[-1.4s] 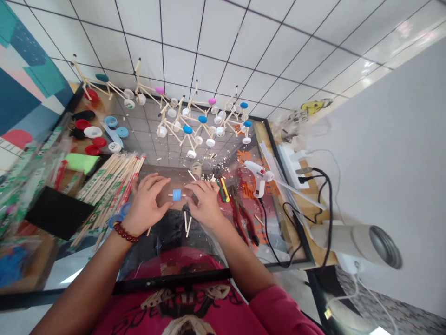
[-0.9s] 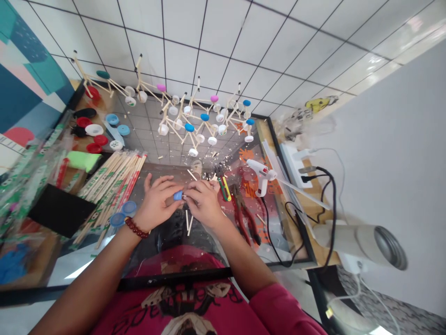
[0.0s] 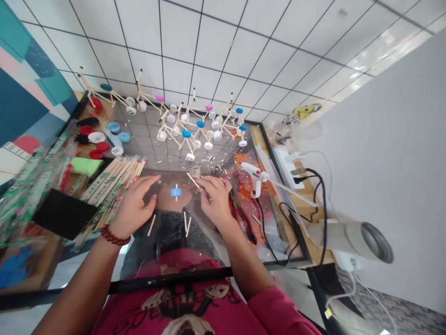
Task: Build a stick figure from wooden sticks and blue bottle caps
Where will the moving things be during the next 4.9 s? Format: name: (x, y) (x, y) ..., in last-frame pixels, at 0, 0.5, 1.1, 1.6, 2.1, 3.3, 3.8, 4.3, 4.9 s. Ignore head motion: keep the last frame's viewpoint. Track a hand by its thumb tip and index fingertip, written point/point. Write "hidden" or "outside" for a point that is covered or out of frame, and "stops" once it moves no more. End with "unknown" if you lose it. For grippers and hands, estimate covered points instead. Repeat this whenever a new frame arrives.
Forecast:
short wooden stick: (185, 221) (185, 221) (185, 221) (185, 221) (185, 221) (186, 190) stops
short wooden stick: (188, 227) (188, 227) (188, 227) (188, 227) (188, 227) hidden hidden hidden (222, 225)
left hand: (155, 194)/(164, 179) (178, 197)/(170, 189) (177, 196)/(177, 183) (178, 194)/(181, 181) (177, 195)/(180, 179) (175, 196)/(177, 182) (176, 193)/(177, 185) (177, 194)/(179, 187) (177, 196)/(177, 182)
right hand: (203, 189)/(193, 184) (198, 192)/(189, 189) (197, 194)/(187, 188) (190, 196)/(181, 190) (201, 193)/(195, 189) (193, 198)/(193, 193) (190, 192)/(187, 193) (190, 191)/(187, 191) (210, 188)/(204, 185)

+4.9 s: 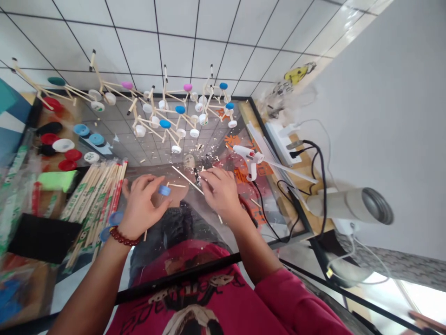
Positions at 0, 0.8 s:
short wooden stick: (220, 218) (211, 216)
right hand: (202, 181)/(196, 179) (212, 215)/(212, 221)

